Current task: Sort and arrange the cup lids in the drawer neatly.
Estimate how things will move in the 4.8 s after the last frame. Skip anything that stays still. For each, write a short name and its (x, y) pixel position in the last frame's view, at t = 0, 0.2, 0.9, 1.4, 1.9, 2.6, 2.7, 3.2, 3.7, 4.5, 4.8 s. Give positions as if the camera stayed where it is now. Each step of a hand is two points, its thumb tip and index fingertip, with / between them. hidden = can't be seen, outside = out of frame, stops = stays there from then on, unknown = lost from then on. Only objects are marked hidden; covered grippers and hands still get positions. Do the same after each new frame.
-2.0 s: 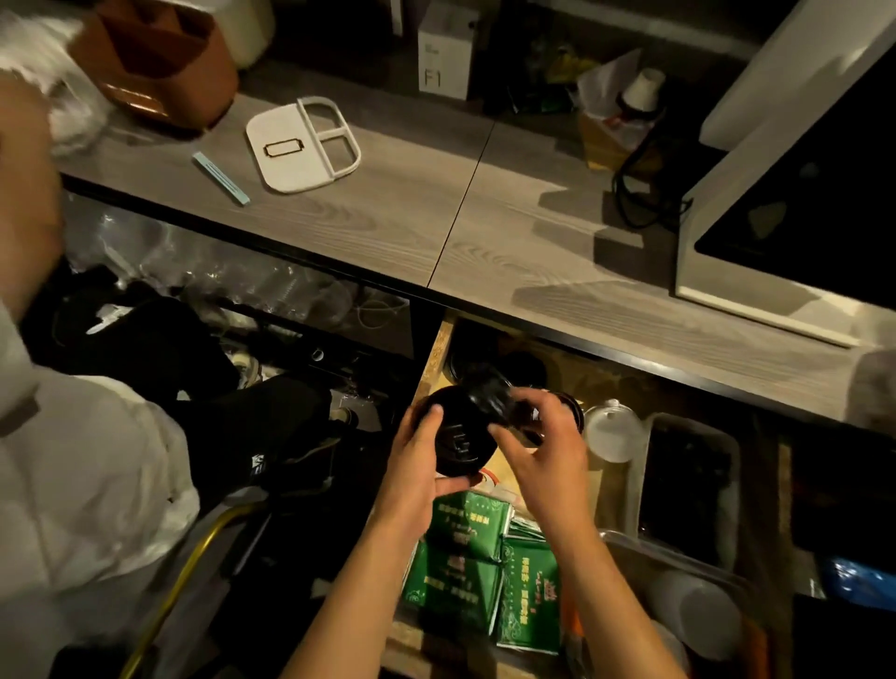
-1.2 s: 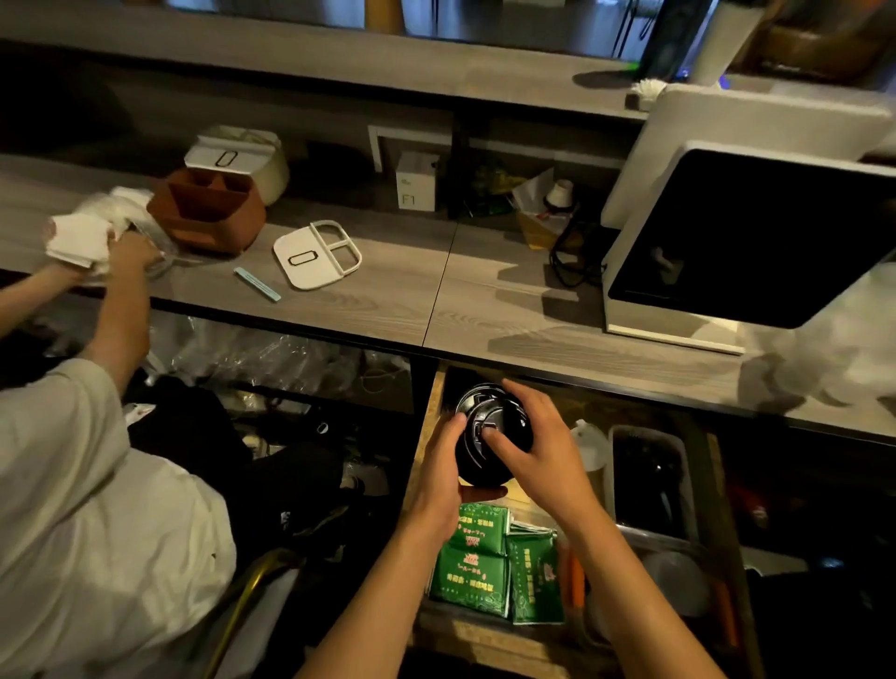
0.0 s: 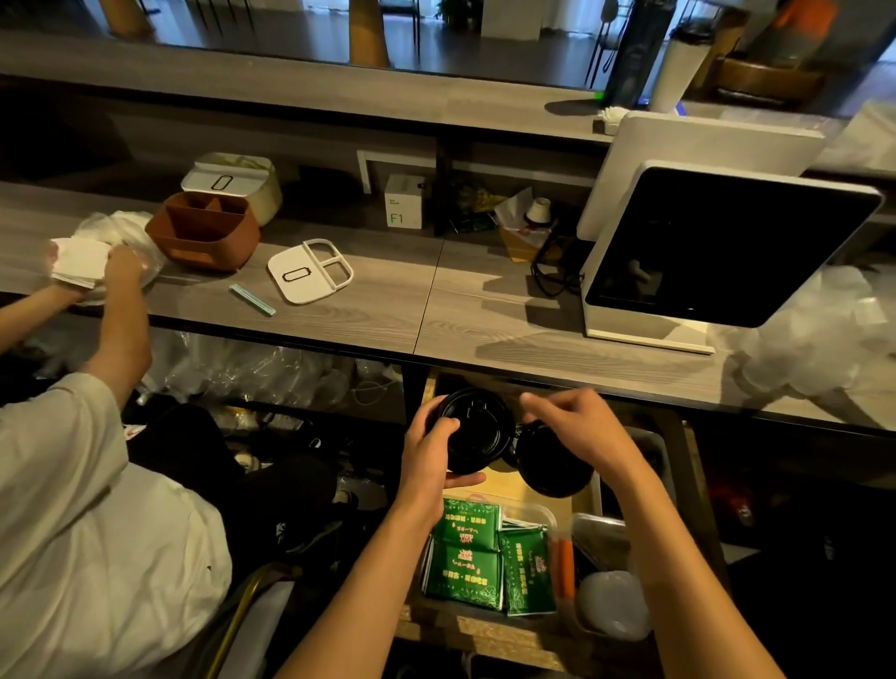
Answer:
stack of black cup lids: (472, 430) (479, 429) (486, 438) (491, 435) (502, 454) (505, 449) (496, 444) (457, 449) (460, 444) (483, 446) (488, 443)
black cup lid: (553, 458) (551, 468) (514, 402) (494, 428) hidden hidden hidden hidden hidden hidden hidden
black cup lid: hidden hidden hidden hidden hidden (499, 397) (499, 397) (490, 404) (480, 402) (483, 438) (489, 436)
left hand: (456, 418)/(454, 397) (471, 414)/(466, 394) (464, 403)/(480, 411) (475, 418)/(479, 412) (501, 434)/(498, 422) (500, 431)/(495, 436) (494, 427)/(483, 435) (450, 434)/(435, 449) (451, 429)/(436, 432) (472, 433)/(472, 433) (482, 432)/(477, 429)
right hand: (520, 393)/(522, 423) (508, 414)/(516, 430) (506, 425)/(506, 390) (524, 411)/(515, 387) (520, 407)/(497, 420) (516, 439)/(511, 442) (507, 434)/(501, 437) (465, 410)/(470, 405) (494, 401)/(490, 402) (496, 428)/(489, 416) (498, 427)/(490, 422)

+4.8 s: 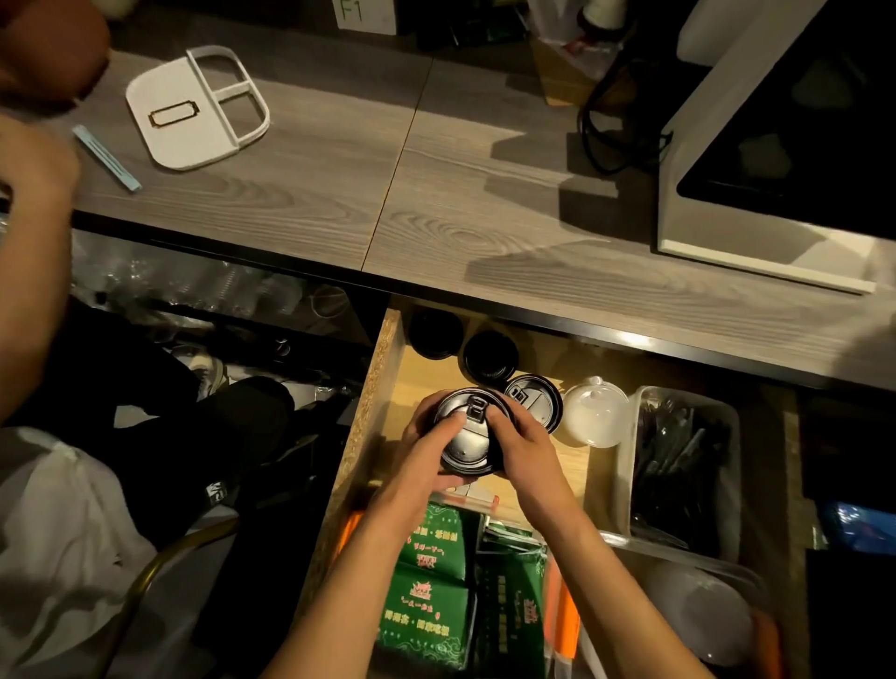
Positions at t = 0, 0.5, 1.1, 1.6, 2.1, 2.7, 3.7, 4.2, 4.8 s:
stack of black cup lids: (470, 431) (430, 409) (435, 404) (445, 419) (443, 421) (355, 401) (354, 427) (367, 501) (424, 591)
black cup lid: (489, 356) (489, 356) (499, 346) (494, 387) (443, 418) hidden hidden hidden hidden
black cup lid: (435, 332) (435, 332) (435, 332) (435, 332) (435, 332) (435, 332) (447, 362) (481, 463) (524, 573)
left hand: (463, 414)/(456, 404) (422, 392)/(403, 397) (422, 388)/(406, 377) (431, 403)/(419, 387) (436, 404)/(422, 386) (348, 387)/(326, 372) (347, 411)/(328, 399) (366, 476)/(339, 450) (417, 554)/(400, 511)
right hand: (488, 407)/(478, 394) (518, 348)/(520, 353) (525, 341)/(523, 348) (519, 377)/(508, 376) (474, 384)/(468, 384) (439, 354)/(453, 351) (436, 366)/(457, 342) (528, 454)/(454, 444) (598, 492)/(581, 595)

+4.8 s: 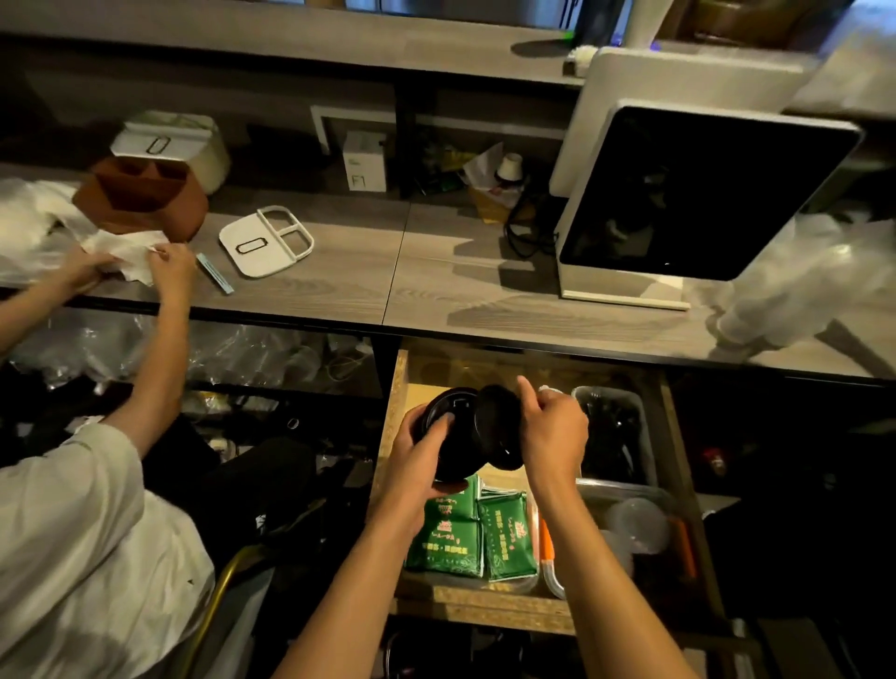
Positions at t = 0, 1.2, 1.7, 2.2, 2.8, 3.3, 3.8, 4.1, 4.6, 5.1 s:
stack of black cup lids: (454, 434) (587, 402) (562, 399) (482, 405) (444, 403) (442, 409) (433, 405) stops
black cup lid: (500, 427) (585, 397) hidden hidden hidden hidden hidden hidden hidden hidden
second stack of black cup lids: (503, 406) (503, 406) (503, 406) (503, 406) (501, 407) (486, 410) (477, 413) stops
left hand: (449, 411)/(437, 402) (578, 390)/(574, 376) (556, 386)/(543, 376) (473, 389)/(461, 383) (437, 389)/(415, 401) (433, 400)/(412, 411) (438, 394)/(410, 398) (436, 395)/(408, 402) (447, 437)/(446, 455) (466, 447)/(465, 458)
right hand: (524, 375)/(525, 423) (607, 351)/(575, 377) (589, 362)/(560, 366) (495, 394)/(493, 394) (505, 403)/(528, 414) (482, 414)/(495, 413) (478, 402)/(495, 392) (495, 403)/(500, 408) (487, 449)/(486, 465) (489, 439)/(483, 467)

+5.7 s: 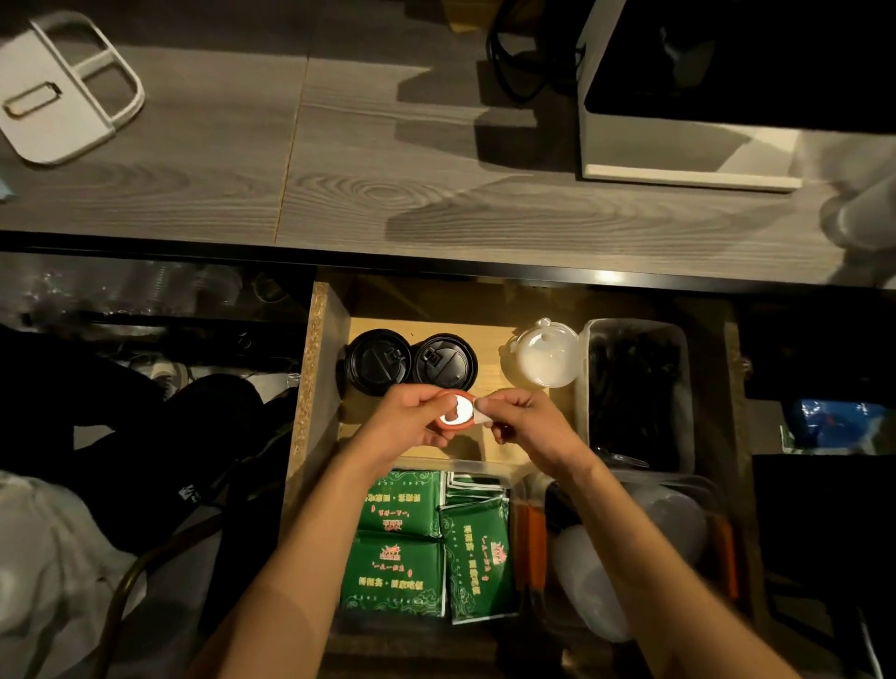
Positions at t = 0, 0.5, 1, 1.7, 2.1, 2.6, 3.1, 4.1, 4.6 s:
orange and white bottle opener: (461, 412) (604, 402) (639, 419) (636, 426) stops
stack of clear plastic lids: (591, 578) (591, 578) (591, 578) (591, 578) (601, 572) (615, 573) (637, 542) (558, 425) (567, 428)
left hand: (452, 402)/(462, 401) (571, 374)/(589, 385) (629, 388)/(628, 402) (643, 544)/(631, 530) (632, 540)/(637, 551) (631, 556)/(614, 535) (693, 542)/(652, 500) (561, 404)/(564, 401) (558, 395)/(567, 389)
right hand: (476, 404)/(473, 415) (616, 421)/(609, 415) (682, 408)/(664, 421) (668, 546)/(642, 550) (620, 568)/(614, 542) (638, 573)/(631, 549) (653, 527)/(655, 508) (570, 425)/(574, 404) (594, 415)/(597, 402)

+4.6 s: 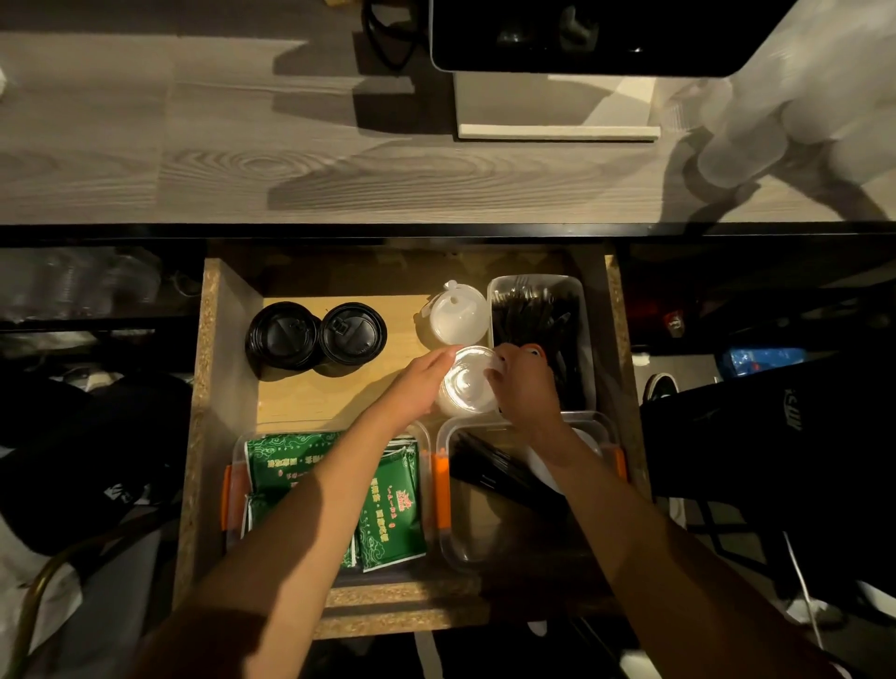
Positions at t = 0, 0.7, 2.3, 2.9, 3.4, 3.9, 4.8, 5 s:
small stack of clear plastic lids: hidden (478, 347) hidden (403, 398) stops
stack of clear plastic lids: (563, 458) (563, 458) (563, 458) (560, 458) (557, 459) (457, 395) (344, 388) (343, 388)
left hand: (452, 346)/(466, 342) (423, 317)/(446, 317) (425, 351)/(430, 347) unknown
right hand: (490, 364)/(495, 353) (499, 338)/(494, 322) (513, 356)/(504, 345) unknown

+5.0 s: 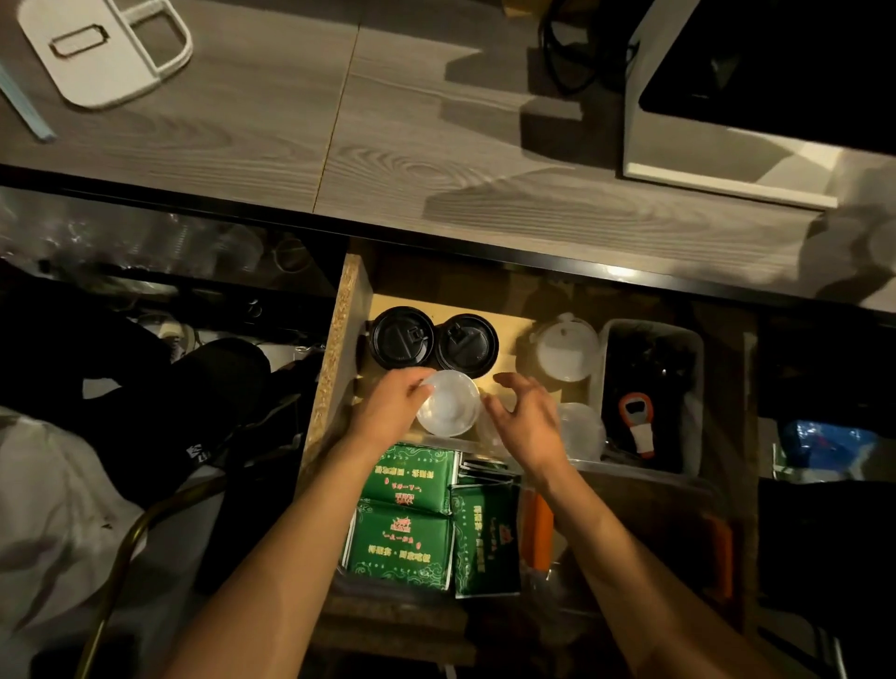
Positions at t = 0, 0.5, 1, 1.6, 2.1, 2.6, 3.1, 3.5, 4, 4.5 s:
stack of black cup lids: (402, 339) (402, 339) (402, 339) (402, 339) (402, 340) (403, 350) (395, 378) (389, 382) (383, 394) (383, 394)
second stack of black cup lids: (465, 346) (465, 346) (465, 346) (465, 346) (467, 343) (468, 343) (429, 333) (431, 334) (425, 336) (388, 339)
left hand: (430, 387)/(438, 372) (453, 414)/(443, 361) (428, 386)/(431, 365) (401, 349)/(405, 351) (416, 327)/(400, 298) (417, 330)/(405, 313) (395, 357)/(376, 329) (402, 384)/(377, 341) (391, 377)/(382, 345) (371, 349)/(369, 328)
right hand: (485, 393)/(494, 379) (523, 414)/(527, 379) (465, 397)/(469, 371) (495, 349)/(505, 334) (478, 339)/(482, 317) (477, 337)/(477, 314) (435, 325)/(436, 305) (437, 327)/(438, 308) (433, 329)/(431, 307) (383, 323)/(394, 305)

